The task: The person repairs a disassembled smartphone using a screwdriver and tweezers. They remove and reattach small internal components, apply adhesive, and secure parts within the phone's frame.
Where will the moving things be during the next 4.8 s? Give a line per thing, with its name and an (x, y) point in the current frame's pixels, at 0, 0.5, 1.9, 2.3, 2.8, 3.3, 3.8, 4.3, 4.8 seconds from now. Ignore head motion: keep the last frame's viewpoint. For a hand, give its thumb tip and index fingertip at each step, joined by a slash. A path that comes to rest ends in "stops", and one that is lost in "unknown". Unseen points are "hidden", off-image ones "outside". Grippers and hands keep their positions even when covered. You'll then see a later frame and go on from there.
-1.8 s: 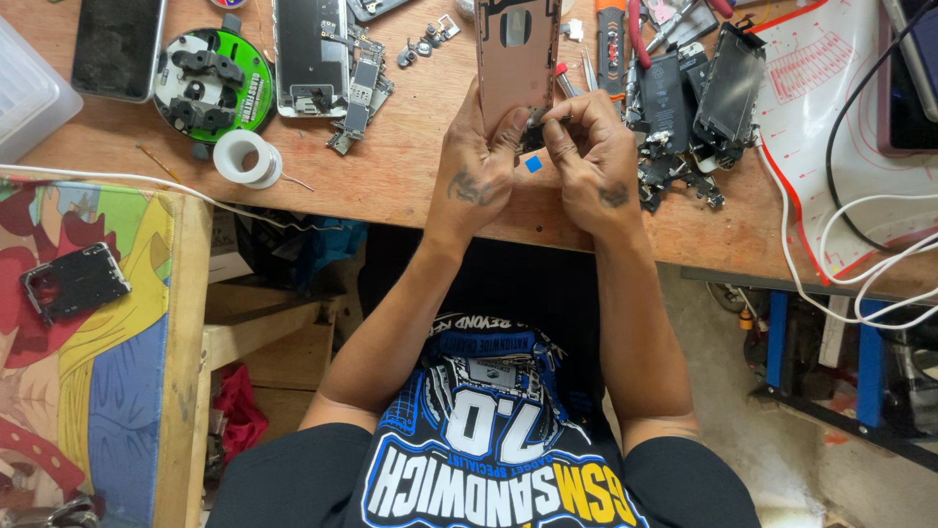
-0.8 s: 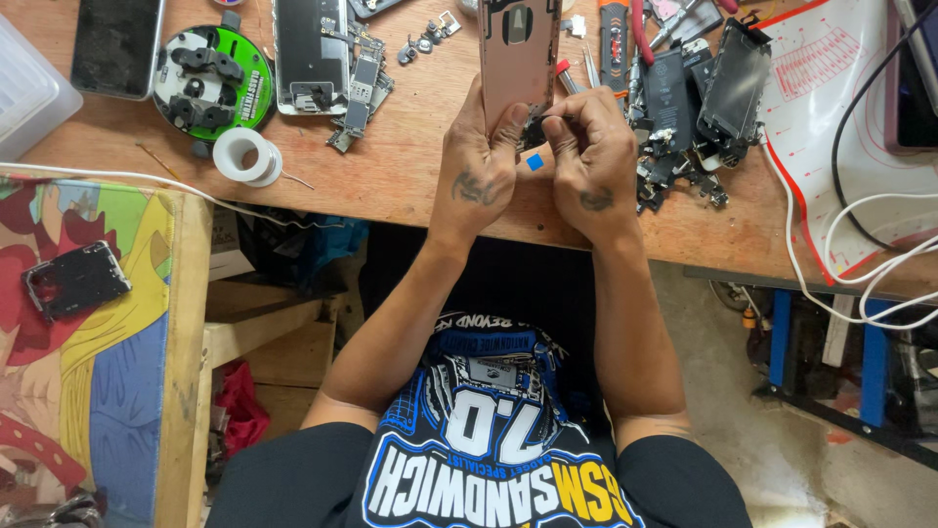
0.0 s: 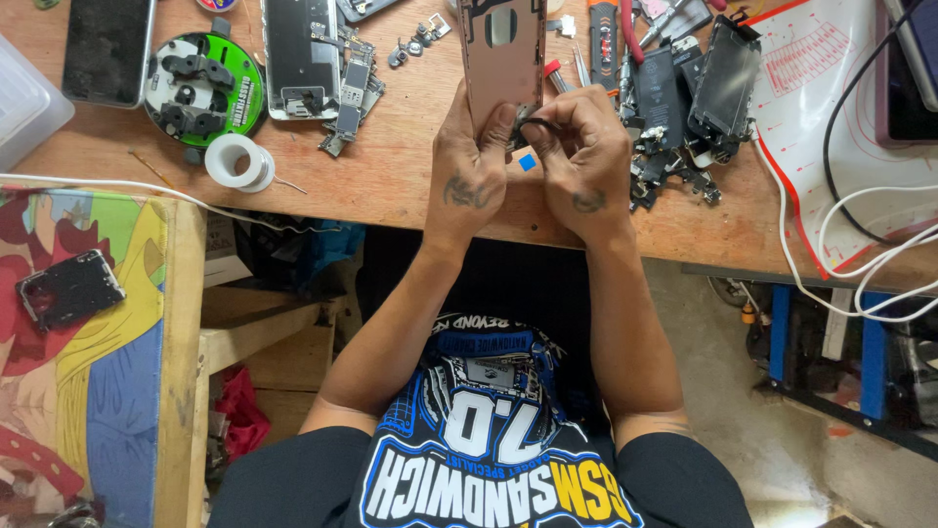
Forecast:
rose gold phone housing: (504, 56) (499, 54) (479, 51) (490, 51) (504, 52) (503, 50) (503, 53) (510, 51) (502, 52)
left hand: (513, 105)/(513, 91) (512, 102)/(511, 81) (494, 110)/(507, 95) (501, 119)/(510, 91) (509, 121)/(517, 97) (513, 112)/(520, 97) (509, 118)/(523, 105) (505, 109)/(529, 107) (501, 110)/(521, 119)
right hand: (523, 123)/(535, 117) (521, 123)/(537, 119) (541, 127)/(549, 121) (539, 108)/(546, 95) (542, 115)/(545, 115) (541, 114)/(548, 110) (546, 112)/(549, 104) (546, 108)/(549, 105) (541, 117)/(550, 110)

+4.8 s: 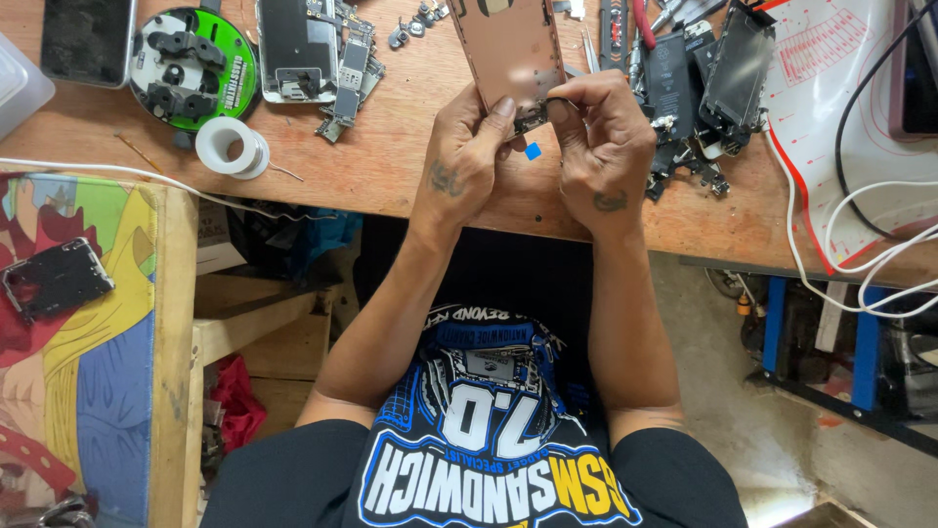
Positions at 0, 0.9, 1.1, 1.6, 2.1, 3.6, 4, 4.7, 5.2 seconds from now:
rose gold phone housing: (507, 34) (516, 35) (521, 34) (539, 44) (547, 45) (519, 41) (516, 44) (534, 48) (540, 50)
black charging port flex cable: (536, 109) (539, 115) (541, 113) (551, 118) (557, 119) (535, 107) (536, 106) (549, 120) (558, 119)
left hand: (506, 96)/(526, 106) (502, 88)/(531, 104) (500, 86)/(535, 94) (504, 88)/(518, 134) (514, 93)/(527, 135) (490, 83)/(524, 116) (487, 84)/(529, 107) (507, 91)/(526, 122) (509, 92)/(524, 136)
right hand: (548, 104)/(557, 97) (534, 116)/(540, 109) (518, 128)/(534, 106) (523, 127)/(537, 112) (520, 124)/(537, 115) (545, 112)/(547, 88) (565, 123)/(560, 78) (521, 126)/(530, 111) (529, 113)/(538, 116)

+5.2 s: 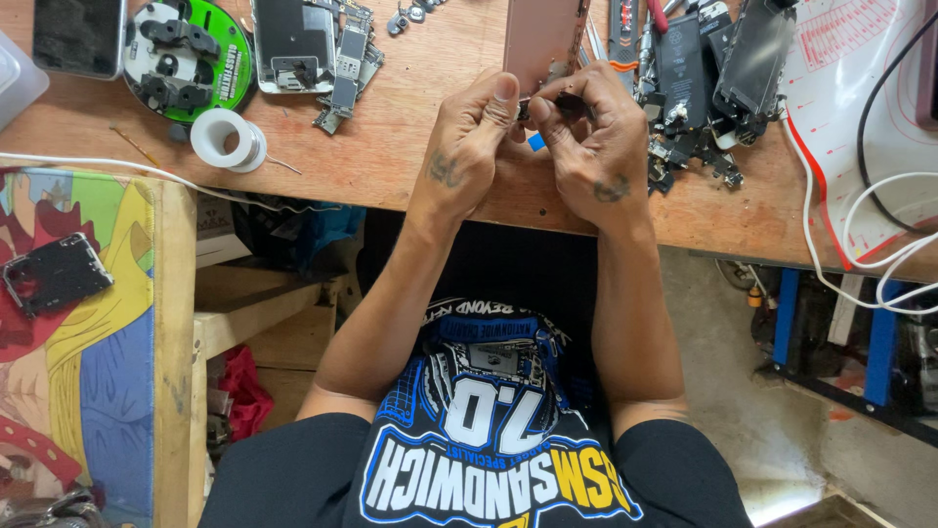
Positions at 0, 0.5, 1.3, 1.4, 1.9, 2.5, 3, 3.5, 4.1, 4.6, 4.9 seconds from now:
left hand: (510, 79)/(526, 125) (506, 76)/(524, 126) (497, 75)/(537, 109) (505, 77)/(531, 120) (518, 82)/(523, 128) (516, 80)/(524, 123) (514, 81)/(525, 123) (502, 76)/(526, 115) (513, 80)/(526, 126) (518, 84)/(521, 126) (516, 84)/(528, 121)
right hand: (531, 101)/(540, 105) (531, 101)/(542, 106) (512, 134)/(521, 97) (515, 131)/(525, 101) (532, 108)/(544, 105) (533, 106)/(542, 105) (531, 104)/(542, 102) (530, 106)/(529, 92) (519, 121)/(525, 104) (526, 117)/(535, 113) (532, 105)/(537, 106)

